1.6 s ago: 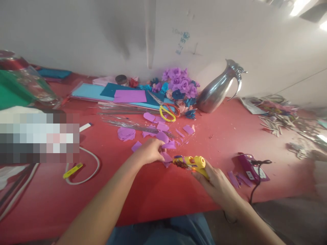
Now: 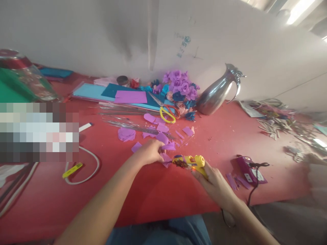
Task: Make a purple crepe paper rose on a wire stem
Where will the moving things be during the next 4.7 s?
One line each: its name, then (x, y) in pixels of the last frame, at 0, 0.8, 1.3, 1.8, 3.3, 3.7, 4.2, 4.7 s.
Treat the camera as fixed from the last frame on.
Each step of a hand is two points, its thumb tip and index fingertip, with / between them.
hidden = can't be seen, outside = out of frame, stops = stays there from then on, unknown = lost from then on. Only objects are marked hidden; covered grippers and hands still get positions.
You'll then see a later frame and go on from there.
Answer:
yellow hot glue gun: (193, 163) (206, 137) (212, 139) stops
purple paper rose on a wire stem: (169, 146) (160, 130) (158, 128) (159, 123) (164, 124) (166, 125) (164, 126) (165, 128)
purple crepe paper petal: (166, 159) (162, 142) (164, 137) (167, 135) (172, 127) (173, 127) (174, 126) hidden
left hand: (163, 161)/(163, 156) (160, 143)/(159, 135) (157, 140)/(158, 134) (160, 131)/(160, 130) (166, 133)/(165, 135) (166, 134)/(167, 134) (163, 134)/(164, 133) (162, 133)/(162, 131)
right hand: (194, 170)/(193, 169) (205, 134)/(205, 136) (166, 139)/(160, 140) (171, 131)/(168, 133) (175, 125)/(173, 129) (175, 124)/(173, 128) (177, 125)/(170, 128) (175, 137)/(166, 128)

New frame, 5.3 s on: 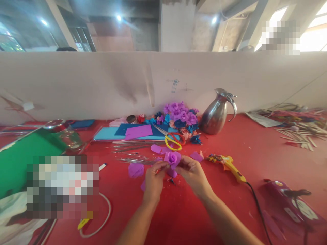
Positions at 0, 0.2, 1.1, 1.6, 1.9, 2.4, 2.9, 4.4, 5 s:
purple paper rose on a wire stem: (173, 159) (173, 159) (173, 158) (175, 159) (175, 159) (175, 158) (174, 155) (166, 160) (169, 154)
right hand: (172, 167)/(170, 162) (172, 168)/(170, 163) (174, 166)/(172, 164) (172, 168)/(169, 162) (172, 168)/(170, 164) (172, 167)/(172, 165) (184, 161)/(183, 158) (170, 167)/(168, 165) (171, 165)/(168, 162)

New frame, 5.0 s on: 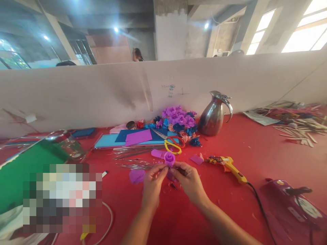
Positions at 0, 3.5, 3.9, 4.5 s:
purple paper rose on a wire stem: (169, 159) (163, 158) (160, 156) (141, 150)
left hand: (168, 168)/(170, 166) (165, 165)/(164, 164) (162, 163)/(161, 162) (146, 160)/(145, 159)

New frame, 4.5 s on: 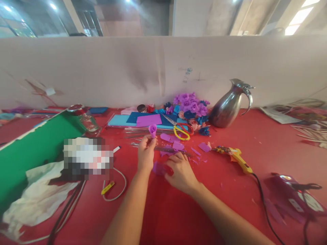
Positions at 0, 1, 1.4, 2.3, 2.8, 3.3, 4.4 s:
purple paper rose on a wire stem: (153, 129) (163, 143) (155, 140) (168, 143) (168, 149) (165, 138) (175, 159)
purple crepe paper petal: (160, 169) (177, 146) (176, 147) (178, 197) (178, 197) (187, 156) (194, 176)
purple crepe paper petal: hidden hidden hidden (176, 147) (170, 158) hidden hidden
left hand: (156, 139)/(155, 138) (174, 147)/(174, 146) (170, 143)/(169, 144) (180, 154)/(180, 148) (170, 160)/(171, 156) (178, 152)/(178, 151) (186, 164)/(186, 165)
right hand: (164, 172)/(162, 168) (181, 150)/(179, 148) (180, 149)/(180, 151) (179, 148)/(178, 150) (177, 183)/(175, 177) (190, 159)/(191, 158) (196, 165)/(195, 166)

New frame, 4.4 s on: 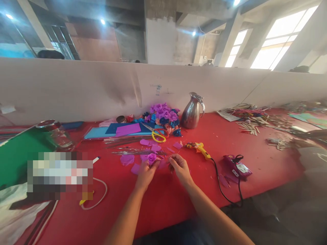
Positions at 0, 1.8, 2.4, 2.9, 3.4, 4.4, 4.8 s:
yellow hot glue gun: (199, 148) (187, 165) (184, 168) (183, 165) (183, 163) (185, 167) (184, 169)
purple paper rose on a wire stem: (152, 159) hidden (166, 163) stops
purple crepe paper petal: (163, 165) hidden (162, 174) stops
right hand: (168, 159)/(168, 161) (188, 173)/(187, 171) (185, 174)/(187, 175) (184, 171)/(187, 172) (183, 169)/(184, 168) (185, 174)/(187, 173) (186, 175)/(190, 176)

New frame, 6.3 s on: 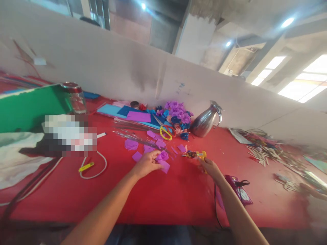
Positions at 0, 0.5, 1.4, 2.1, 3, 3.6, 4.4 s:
purple paper rose on a wire stem: (163, 156) (163, 149) (163, 140) (162, 138) stops
purple crepe paper petal: (164, 166) (166, 157) (173, 138) (170, 139) stops
left hand: (165, 166)/(165, 158) (165, 155)/(166, 144) (162, 145)/(164, 150) (163, 145)/(162, 149) (163, 144)/(165, 148) (163, 145)/(165, 148) (163, 145)/(165, 145)
right hand: (199, 157)/(199, 165) (164, 153)/(163, 156) (176, 138)/(173, 137) (173, 139)/(169, 138) (173, 139)/(167, 138) stops

